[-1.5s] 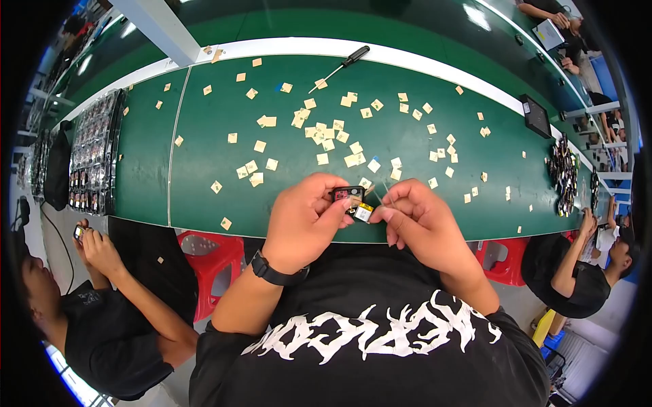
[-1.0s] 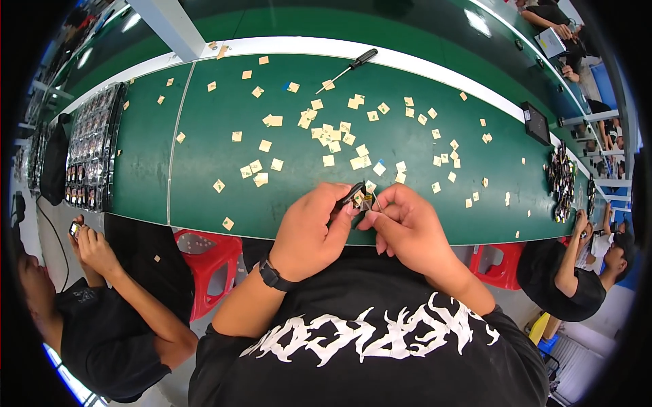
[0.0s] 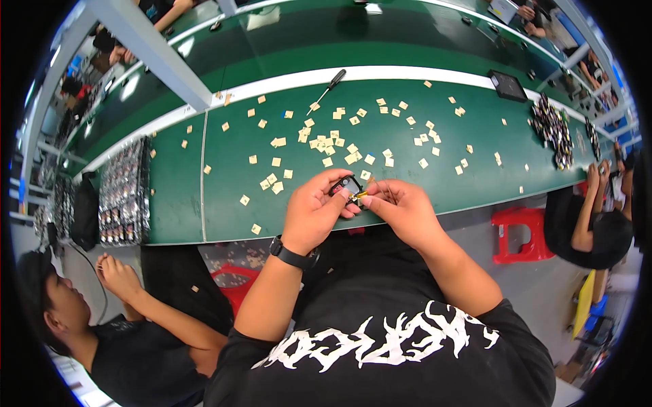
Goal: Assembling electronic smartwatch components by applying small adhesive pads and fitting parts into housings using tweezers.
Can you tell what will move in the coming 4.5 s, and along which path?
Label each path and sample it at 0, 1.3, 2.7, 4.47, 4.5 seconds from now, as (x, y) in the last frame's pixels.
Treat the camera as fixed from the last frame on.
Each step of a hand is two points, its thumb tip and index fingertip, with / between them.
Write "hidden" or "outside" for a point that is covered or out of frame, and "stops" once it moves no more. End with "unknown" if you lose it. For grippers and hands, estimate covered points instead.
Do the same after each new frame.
black smartwatch housing with battery: (345, 189) (316, 173) (327, 160) (198, 190) (195, 190)
metal tweezers: (390, 197) (372, 180) (364, 168) hidden hidden
left hand: (347, 194)/(352, 175) (338, 184)/(340, 170) (331, 190)/(336, 172) (203, 197)/(192, 189) (199, 198)/(187, 191)
right hand: (365, 200)/(366, 188) (353, 181)/(349, 179) (346, 186)/(358, 178) (546, 150)/(549, 143) (546, 150)/(548, 143)

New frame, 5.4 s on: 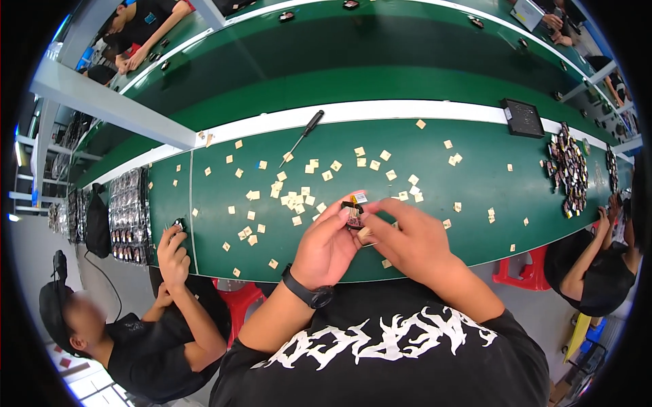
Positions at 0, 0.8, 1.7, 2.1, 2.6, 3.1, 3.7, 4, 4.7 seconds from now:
black smartwatch housing with battery: (352, 213) (349, 224) (351, 227) (345, 229) (343, 230) (344, 228) (346, 228) (343, 226) (330, 223)
metal tweezers: hidden (410, 232) (368, 224) (377, 219) (387, 230) (382, 228) (385, 210) hidden hidden
left hand: (340, 209)/(363, 192) (353, 232)/(347, 199) (353, 234)/(350, 200) (350, 234)/(352, 201) (350, 234)/(351, 198) (354, 234)/(358, 211) (356, 239)/(363, 213) (356, 232)/(356, 205) (342, 226)/(348, 200)
right hand: (377, 240)/(369, 218) (390, 232)/(408, 240) (375, 228)/(373, 223) (372, 235)/(371, 221) (373, 236)/(368, 224) (368, 232)/(362, 222) (362, 224)/(375, 216) (369, 230)/(377, 226) (366, 244)/(342, 218)

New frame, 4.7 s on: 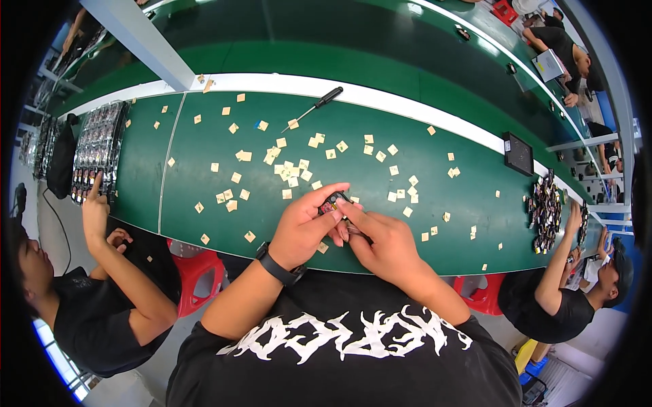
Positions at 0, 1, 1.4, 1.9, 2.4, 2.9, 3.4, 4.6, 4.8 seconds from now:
black smartwatch housing with battery: (333, 205) (343, 208) (299, 203) (153, 179) (153, 183) (153, 187) (153, 187) hidden hidden
black smartwatch housing with battery: hidden hidden hidden hidden (511, 204) (385, 229) (375, 227) (386, 232) (384, 235)
metal tweezers: hidden hidden hidden hidden hidden (407, 260) (393, 235) (426, 231) (423, 238)
left hand: (338, 211)/(348, 186) (331, 226)/(346, 181) (301, 203)/(297, 176) (161, 177)/(150, 165) (169, 170)/(146, 166) (382, 231)/(385, 213) (378, 234)/(376, 218) (382, 237)/(390, 221) (382, 237)/(388, 222)
right hand: (356, 234)/(341, 202) (526, 219)/(536, 210) (531, 217)/(536, 209) (532, 215)/(534, 206) (512, 223)/(514, 211) (417, 243)/(410, 233) (398, 249)/(400, 246) (403, 231)/(403, 228) (402, 241)/(402, 238)

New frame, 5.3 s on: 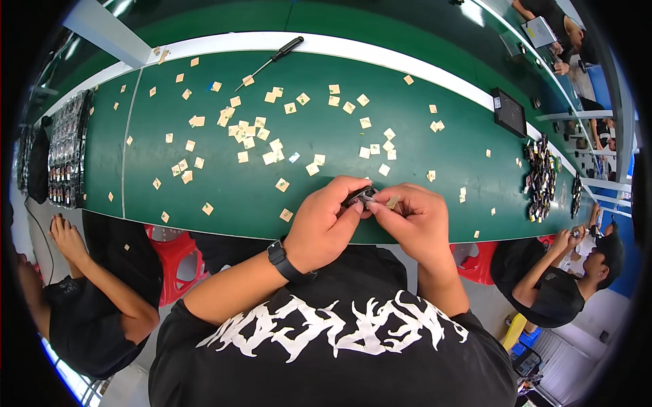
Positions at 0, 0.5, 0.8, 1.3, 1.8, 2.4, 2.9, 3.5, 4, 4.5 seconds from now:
black smartwatch housing with battery: (361, 196) (356, 192) (360, 194) (361, 199) (347, 186) (347, 187) (345, 184) (344, 186) (350, 184) (351, 186)
metal tweezers: (400, 208) (402, 193) (398, 198) (391, 207) (384, 216) (378, 221) (375, 235) (382, 228) (401, 226) (389, 213)
tan adhesive pad backing: (392, 203) hidden hidden hidden hidden (364, 217) (358, 234) (364, 226) (394, 221) (381, 199)
left hand: (356, 203)/(367, 184) (352, 203)/(362, 176) (352, 206)/(363, 180) (354, 211)/(368, 185) (348, 198)/(353, 169) (343, 199)/(350, 169) (338, 190)/(349, 163) (343, 198)/(347, 167) (347, 197)/(354, 165) (345, 200)/(355, 171)
right hand: (379, 206)/(376, 199) (368, 195)/(367, 193) (367, 194)/(383, 181) (365, 197)/(375, 183) (358, 200)/(361, 179) (358, 211)/(357, 182) (357, 234)/(357, 187) (351, 222)/(355, 181) (370, 220)/(370, 191) (369, 214)/(361, 192)

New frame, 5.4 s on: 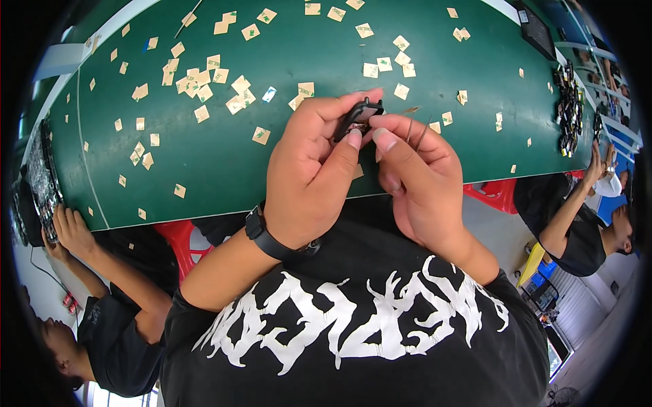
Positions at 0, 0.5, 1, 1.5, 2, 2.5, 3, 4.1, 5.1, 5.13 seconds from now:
black smartwatch housing with battery: (359, 119) (350, 115) (348, 116) (350, 116) (349, 119) (355, 116) (354, 115) (365, 119) (366, 130) (365, 130)
metal tweezers: (416, 138) hidden hidden hidden hidden hidden (391, 141) (391, 137) (432, 133) (434, 135)
tan adhesive pad backing: (407, 111) (410, 140) (409, 127) (440, 116) hidden hidden hidden hidden hidden hidden
left hand: (354, 138)/(359, 97) (346, 128)/(348, 87) (345, 131)/(344, 86) (348, 133)/(347, 87) (341, 130)/(347, 89) (344, 125)/(353, 86) (346, 129)/(357, 82) (356, 128)/(369, 86) (368, 138)/(379, 108) (367, 138)/(380, 111)
right hand: (384, 136)/(372, 122) (420, 120)/(418, 180) (401, 139)/(401, 146) (429, 121)/(400, 102) (408, 157)/(390, 129) (409, 204)/(392, 189) (395, 166)/(401, 162) (387, 148)/(400, 137) (403, 145)/(411, 143) (404, 145)/(412, 143)

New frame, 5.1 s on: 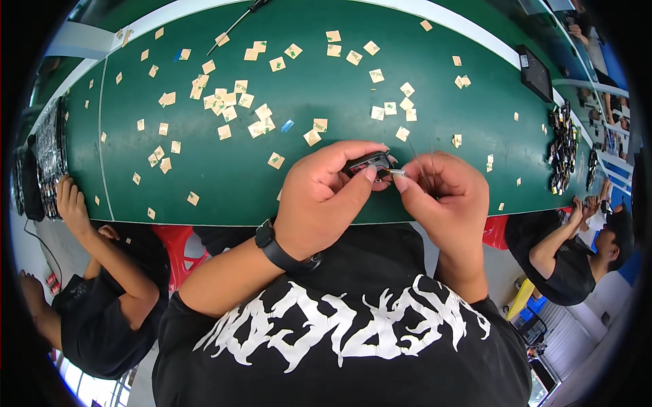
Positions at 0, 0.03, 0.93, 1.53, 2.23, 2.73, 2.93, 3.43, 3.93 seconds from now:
black smartwatch housing with battery: (368, 166) (367, 166) (372, 154) (367, 155) (360, 154) (356, 154) (357, 151) (354, 160) (369, 171)
metal tweezers: (426, 173) (427, 175) (416, 164) (393, 190) (382, 210) (368, 210) (365, 213) (424, 194) (411, 200)
left hand: (369, 173)/(382, 147) (369, 173)/(382, 150) (366, 168)/(377, 138) (360, 165)/(374, 135) (356, 166)/(369, 132) (351, 162)/(365, 132) (350, 157)/(363, 127) (359, 160)/(365, 149) (368, 177)/(384, 156)
right hand: (399, 181)/(406, 180) (400, 182)/(407, 180) (381, 166)/(387, 160) (375, 183)/(377, 152) (354, 203)/(373, 143) (354, 198)/(361, 142) (359, 196)/(363, 146) (395, 193)/(403, 154) (402, 183)/(407, 163)

